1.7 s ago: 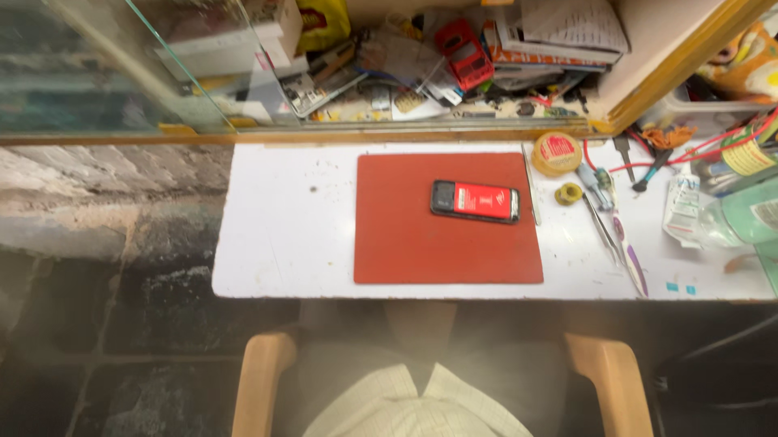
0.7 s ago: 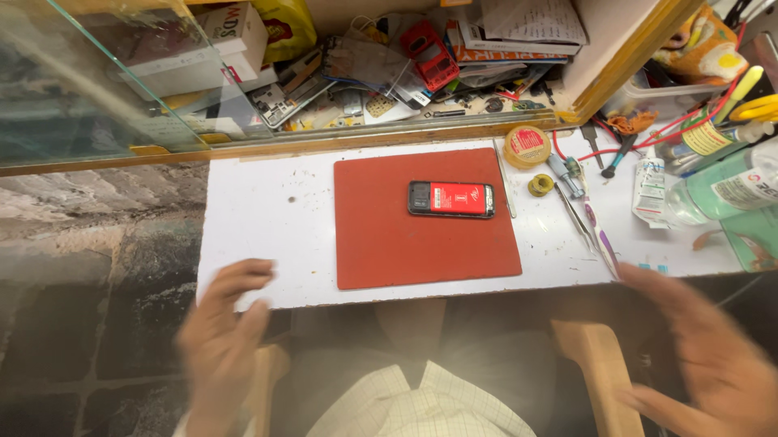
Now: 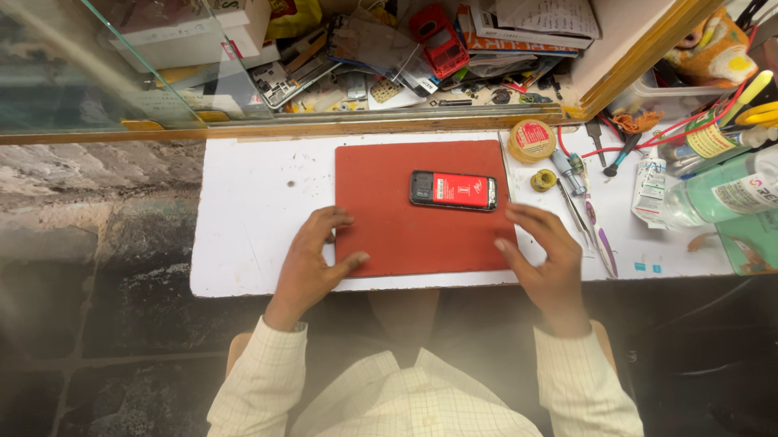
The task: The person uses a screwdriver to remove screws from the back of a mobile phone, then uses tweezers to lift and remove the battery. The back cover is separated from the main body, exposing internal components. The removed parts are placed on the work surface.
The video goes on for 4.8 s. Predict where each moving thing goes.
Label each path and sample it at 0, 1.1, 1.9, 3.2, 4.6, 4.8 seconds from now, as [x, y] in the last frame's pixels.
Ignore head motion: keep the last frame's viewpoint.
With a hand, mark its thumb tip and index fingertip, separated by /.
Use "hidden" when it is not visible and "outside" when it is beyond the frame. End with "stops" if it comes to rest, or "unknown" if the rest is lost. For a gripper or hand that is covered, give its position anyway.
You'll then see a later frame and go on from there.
black mobile phone with red battery: [452, 191] [452, 191] [452, 191] [421, 228] stops
grey precision screwdriver: [568, 172] [568, 172] [562, 159] [499, 239] [466, 225] [469, 231]
left hand: [364, 257]/[350, 221] [385, 286]/[371, 221] [380, 273]/[360, 219] [395, 251]/[386, 203] stops
right hand: [504, 247]/[514, 217] [485, 217]/[499, 188] [557, 167]/[568, 156] [497, 249]/[507, 215] [467, 232]/[466, 222] [472, 241]/[467, 232]

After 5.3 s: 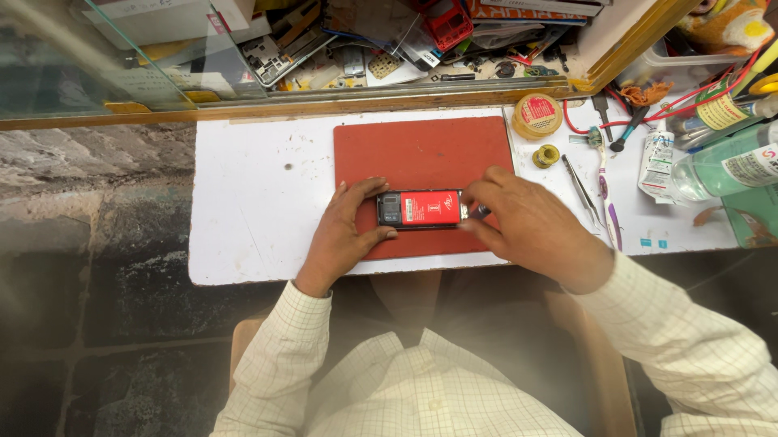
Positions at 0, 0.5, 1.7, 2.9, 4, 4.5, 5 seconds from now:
grey precision screwdriver: [479, 212] [483, 208] [487, 220] [507, 210] [507, 194] [504, 188] [491, 178]
left hand: [396, 233]/[382, 182] [396, 234]/[383, 178] [396, 236]/[386, 183] [347, 184]/[341, 184] [391, 231]/[381, 183] [390, 235]/[377, 186] [390, 234]/[373, 181]
right hand: [467, 226]/[472, 206] [468, 208]/[470, 195] [492, 225]/[486, 216] [500, 222]/[514, 202] [504, 202]/[514, 171] [501, 197]/[508, 169] [489, 186]/[489, 157]

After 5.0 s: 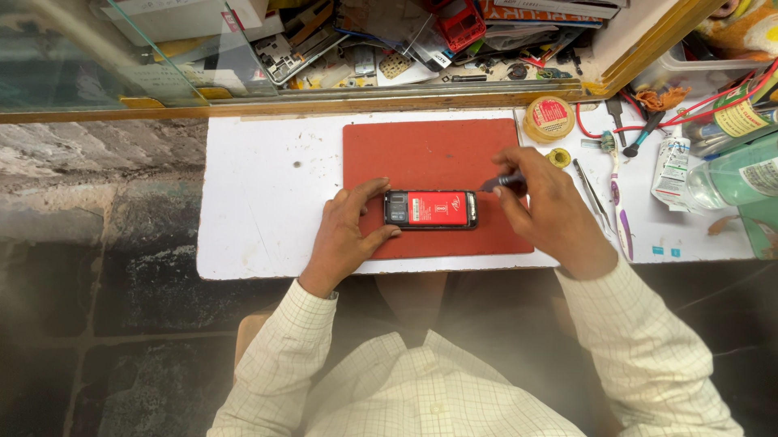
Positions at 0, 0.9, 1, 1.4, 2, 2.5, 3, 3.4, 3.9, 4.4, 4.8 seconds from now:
grey precision screwdriver: [502, 181] [497, 167] [498, 167] [490, 167] [490, 168] [491, 170] [488, 173] [487, 172] [492, 167] [484, 171] [491, 167]
right hand: [499, 188]/[500, 159] [474, 179]/[514, 150] [478, 177]/[513, 148] [482, 185]/[506, 150] [477, 181]/[505, 149] [481, 181]/[501, 144] [490, 184]/[501, 156] [487, 189]/[498, 155] [478, 176]/[499, 141] [489, 184]/[492, 153] [475, 184]/[506, 142]

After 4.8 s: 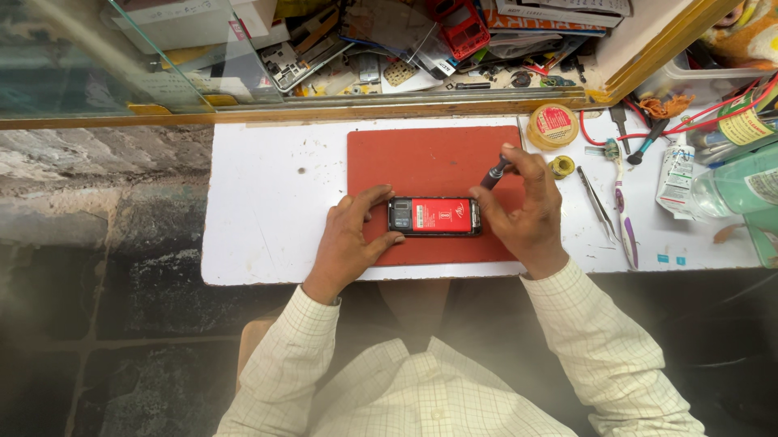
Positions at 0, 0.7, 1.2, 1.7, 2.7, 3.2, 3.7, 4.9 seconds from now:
grey precision screwdriver: [495, 174] [499, 181] [520, 177] [487, 186] [446, 214] [474, 228] [479, 232] [453, 221]
left hand: [402, 240]/[387, 189] [403, 241]/[388, 190] [404, 230]/[389, 189] [432, 213]/[430, 208] [397, 240]/[384, 191] [405, 238]/[396, 189] [406, 240]/[394, 190] [405, 243]/[389, 186]
right hand: [479, 190]/[511, 149] [498, 195]/[512, 163] [513, 188]/[560, 152] [477, 203]/[525, 164] [442, 231]/[469, 196] [471, 239]/[503, 217] [475, 242]/[506, 227] [453, 235]/[459, 203]

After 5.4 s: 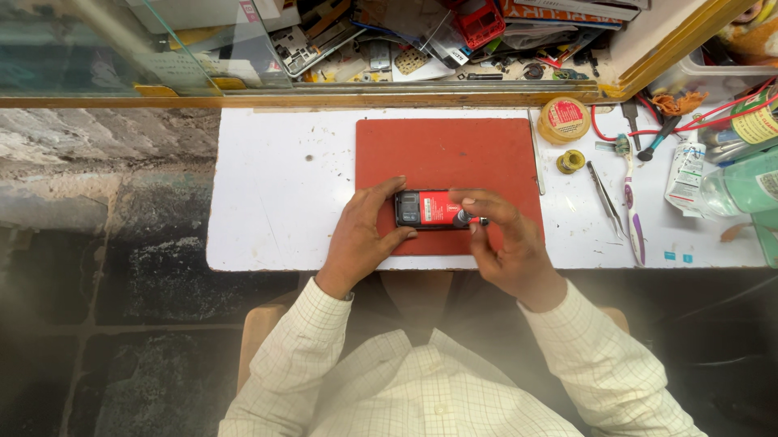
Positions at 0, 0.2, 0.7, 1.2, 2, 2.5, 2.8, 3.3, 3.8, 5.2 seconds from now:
grey precision screwdriver: [463, 215] [468, 208] [465, 212] [463, 211] [467, 210] [465, 214] [464, 209] [466, 212] [473, 216] [499, 175]
left hand: [414, 235]/[400, 178] [415, 236]/[401, 178] [415, 236]/[401, 178] [414, 236]/[401, 178] [414, 237]/[400, 179] [414, 238]/[401, 182] [414, 239]/[401, 186] [413, 238]/[401, 186] [415, 238]/[405, 191] [404, 219]/[382, 182]
right hand: [472, 227]/[473, 206] [451, 218]/[476, 180] [459, 225]/[470, 194] [453, 231]/[471, 192] [453, 228]/[479, 191] [462, 224]/[466, 193] [458, 221]/[470, 187] [466, 231]/[474, 196] [471, 227]/[490, 199] [486, 189]/[525, 158]

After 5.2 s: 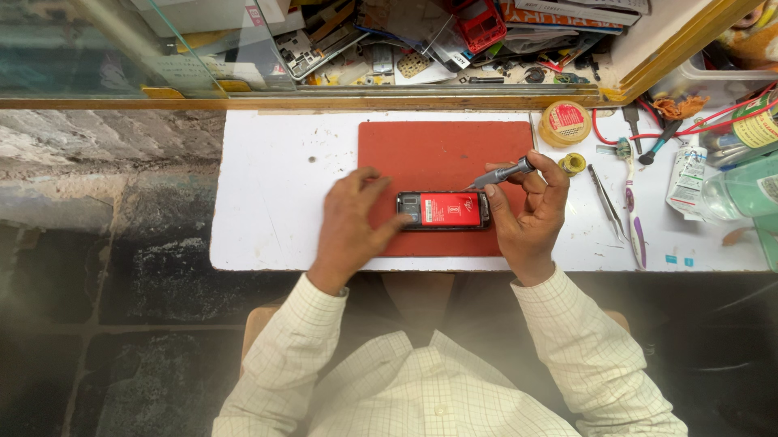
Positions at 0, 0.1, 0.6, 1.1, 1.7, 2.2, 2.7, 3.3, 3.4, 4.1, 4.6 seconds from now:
grey precision screwdriver: [501, 175] [501, 177] [491, 190] [482, 187] [470, 173] stops
left hand: [406, 217]/[384, 180] [420, 230]/[395, 184] [420, 236]/[403, 188] stops
right hand: [488, 188]/[528, 157] [488, 190]/[528, 159] [484, 201]/[520, 181] [475, 197]/[502, 177] [454, 187]/[480, 151] [449, 186]/[475, 145] [457, 187]/[468, 145] [456, 194]/[483, 151] [458, 190]/[481, 152] [457, 195]/[475, 151] [469, 193]/[478, 159]

